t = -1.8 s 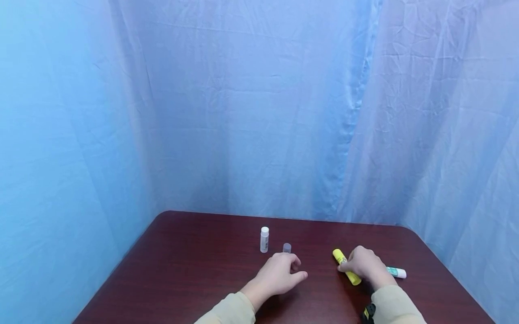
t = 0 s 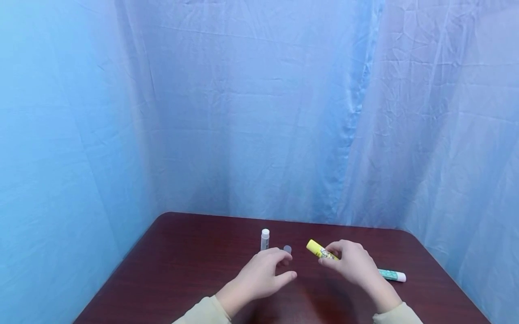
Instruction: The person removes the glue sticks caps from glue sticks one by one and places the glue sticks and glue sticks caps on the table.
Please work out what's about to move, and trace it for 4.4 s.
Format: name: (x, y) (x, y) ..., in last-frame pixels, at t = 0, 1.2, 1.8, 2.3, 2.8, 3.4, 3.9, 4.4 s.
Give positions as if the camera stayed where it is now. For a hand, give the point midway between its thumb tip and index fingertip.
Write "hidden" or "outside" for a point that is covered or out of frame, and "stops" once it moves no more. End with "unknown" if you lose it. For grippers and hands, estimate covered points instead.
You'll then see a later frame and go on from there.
yellow glue stick: (328, 257) (308, 262) (305, 263) (302, 267) (293, 267) (286, 268) (282, 271) (283, 275)
yellow glue stick cap: (313, 247) (291, 255) (288, 256) (285, 261) (275, 262) (267, 265) (265, 270) (265, 273)
left hand: (294, 267) (273, 262) (269, 255) (267, 253) (269, 259) (272, 266) (271, 272) (270, 277)
right hand: (322, 258) (302, 264) (297, 262) (293, 268) (283, 269) (276, 271) (273, 276) (273, 280)

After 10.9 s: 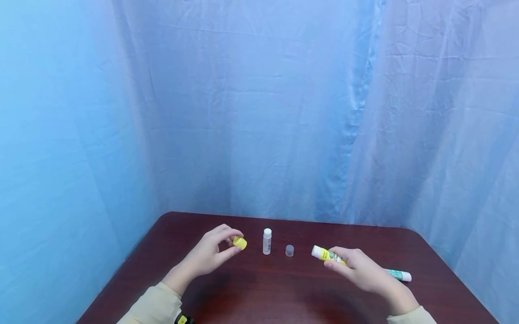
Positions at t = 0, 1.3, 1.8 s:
yellow glue stick cap: (240, 243) (271, 246) hidden
left hand: (243, 243) (273, 245) unknown

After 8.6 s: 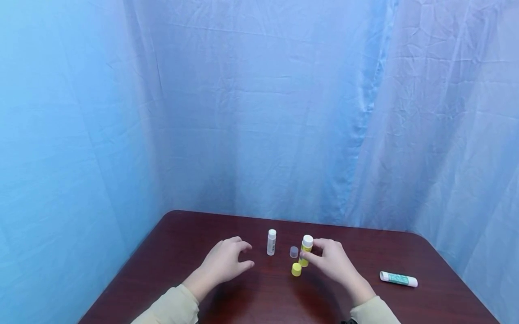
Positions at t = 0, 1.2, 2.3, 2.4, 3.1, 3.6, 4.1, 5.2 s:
yellow glue stick: (306, 251) (275, 255) (270, 258) stops
left hand: (254, 255) (245, 264) (241, 268) (241, 268) (242, 269) (242, 270) (243, 267) (255, 262)
right hand: (303, 253) (275, 257) (269, 261) (269, 261) (270, 262) (269, 263) (273, 258) (294, 247)

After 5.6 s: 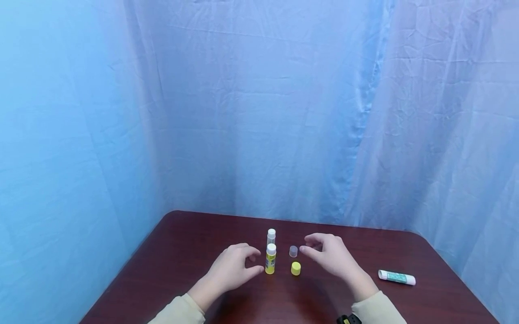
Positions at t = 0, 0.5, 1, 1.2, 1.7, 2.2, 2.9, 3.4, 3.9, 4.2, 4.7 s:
left hand: (263, 262) (276, 269) (289, 275) (293, 277) (301, 281) (308, 282) (311, 284) (313, 286) (315, 288) stops
right hand: (303, 244) (319, 246) (338, 245) (345, 246) (363, 248) (382, 250) (395, 260) (394, 265) (392, 268) stops

